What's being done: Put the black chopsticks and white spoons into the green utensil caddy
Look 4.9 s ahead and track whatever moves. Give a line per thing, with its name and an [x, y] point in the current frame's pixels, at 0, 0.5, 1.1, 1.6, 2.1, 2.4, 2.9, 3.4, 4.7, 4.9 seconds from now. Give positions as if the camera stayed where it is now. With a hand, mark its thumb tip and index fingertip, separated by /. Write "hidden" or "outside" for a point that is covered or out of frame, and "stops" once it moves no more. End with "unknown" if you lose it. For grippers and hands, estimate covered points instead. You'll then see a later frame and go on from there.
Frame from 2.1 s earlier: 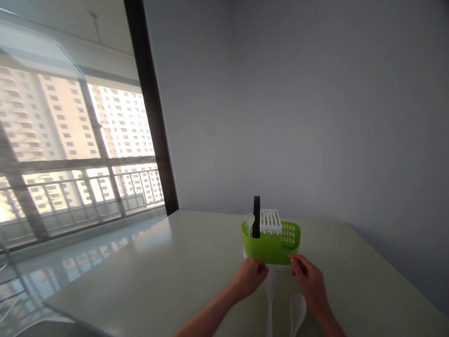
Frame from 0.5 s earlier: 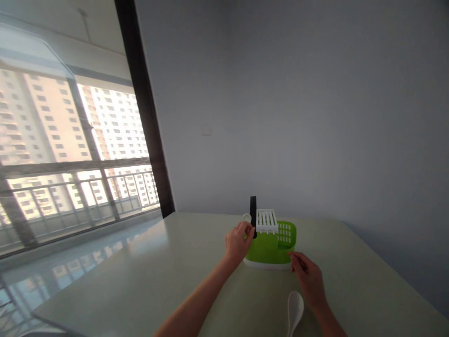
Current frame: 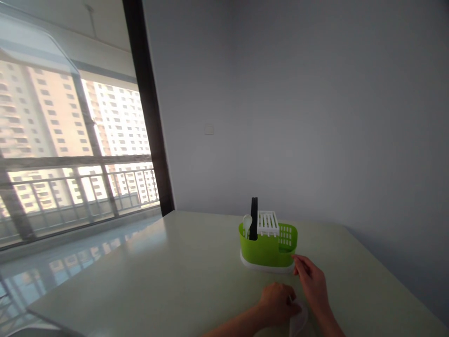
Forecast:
green utensil caddy: [267, 247] [267, 247] [267, 247] [267, 247] [267, 248] [267, 246] [292, 239] [323, 239] stops
white spoon: [297, 319] [246, 230] [248, 224] [247, 225] hidden hidden hidden hidden hidden hidden
bunch of black chopsticks: [254, 219] [254, 219] [254, 219] [254, 219] [254, 219] [254, 218] [279, 214] [307, 212] stops
left hand: [299, 311]/[297, 303] [240, 215]/[239, 216] [246, 217]/[244, 217] [245, 221]/[243, 216] [233, 267]/[235, 267] [235, 268]/[236, 271] [231, 266]/[232, 271] [232, 268]/[233, 274] [231, 265]/[233, 261] [232, 265]/[235, 263]
right hand: [297, 259]/[293, 259] [295, 261]/[292, 260] [293, 261]/[291, 260] [290, 263]/[288, 262] [282, 260]/[283, 251] [278, 254]/[282, 255] [307, 248]/[311, 249] [339, 249]/[344, 250] [298, 299]/[303, 306] [298, 299]/[304, 307]

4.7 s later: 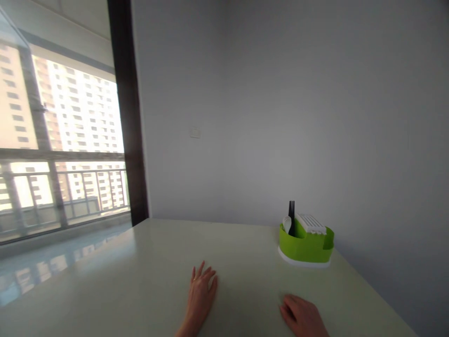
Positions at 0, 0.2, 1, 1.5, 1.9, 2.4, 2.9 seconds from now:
green utensil caddy: [306, 243] [306, 243] [306, 243] [306, 243] [304, 242] [305, 243] [303, 252]
right hand: [283, 307]/[288, 314] [283, 307]/[288, 315] [282, 307]/[287, 314] [299, 262]/[297, 252] [301, 245]/[299, 239] [300, 242]/[300, 243] [293, 249]/[293, 249]

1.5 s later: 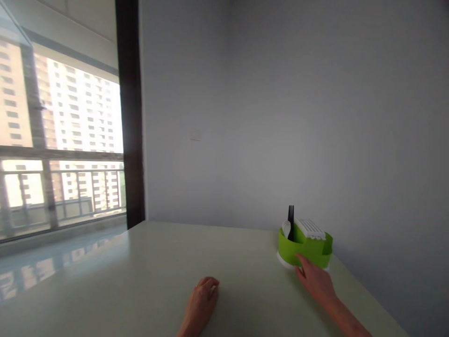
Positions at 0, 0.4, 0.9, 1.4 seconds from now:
green utensil caddy: [304, 248] [304, 247] [305, 249] [303, 258]
right hand: [299, 268]/[297, 258] [301, 250]/[299, 244] [300, 248]/[300, 248] [293, 254]/[293, 254]

